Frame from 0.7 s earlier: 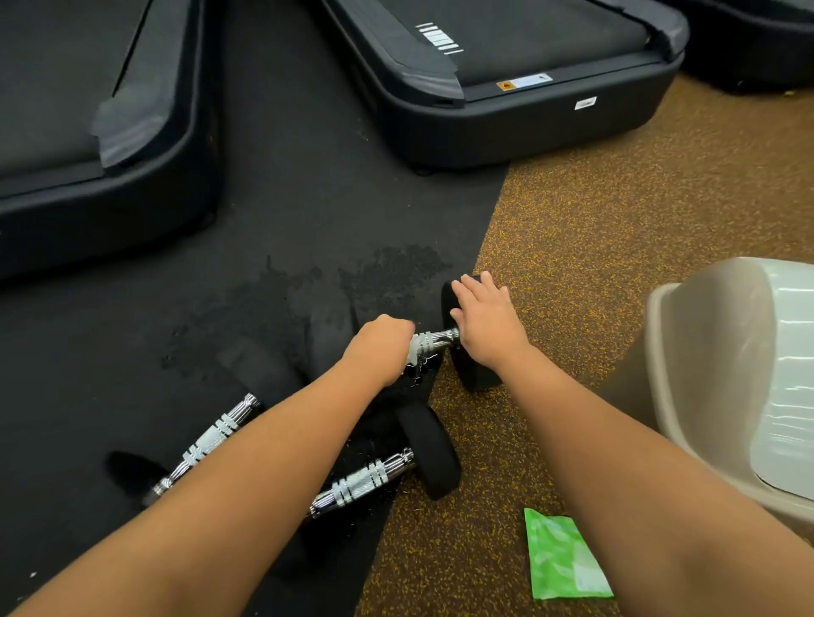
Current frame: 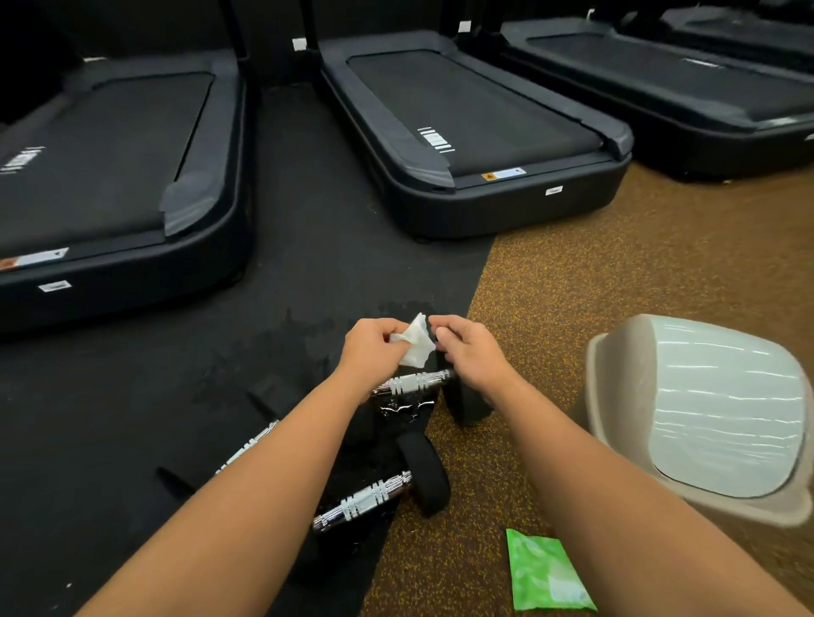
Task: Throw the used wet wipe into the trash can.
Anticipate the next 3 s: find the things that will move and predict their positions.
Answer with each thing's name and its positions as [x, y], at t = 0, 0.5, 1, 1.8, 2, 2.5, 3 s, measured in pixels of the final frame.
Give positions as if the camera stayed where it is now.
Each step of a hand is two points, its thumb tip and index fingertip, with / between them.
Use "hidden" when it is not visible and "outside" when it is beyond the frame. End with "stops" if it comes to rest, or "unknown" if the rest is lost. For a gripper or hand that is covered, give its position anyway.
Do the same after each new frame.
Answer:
white wet wipe: [416, 341] [447, 327] [562, 343] [729, 422] [727, 433] [692, 446] hidden
pale trash can swing lid: [725, 405] [725, 405] [725, 405] [725, 405] [725, 405] [704, 377] [703, 371]
left hand: [403, 345]/[419, 333] [439, 336]/[426, 323] [543, 336]/[553, 322] [673, 411]/[692, 401] [675, 413]/[690, 401] [670, 407]/[681, 394] [655, 406]/[666, 393]
right hand: [438, 330]/[425, 320] [453, 326]/[448, 306] [567, 351]/[559, 329] [726, 422]/[746, 414] [736, 431]/[730, 423] [724, 458]/[684, 435] [703, 450]/[673, 419]

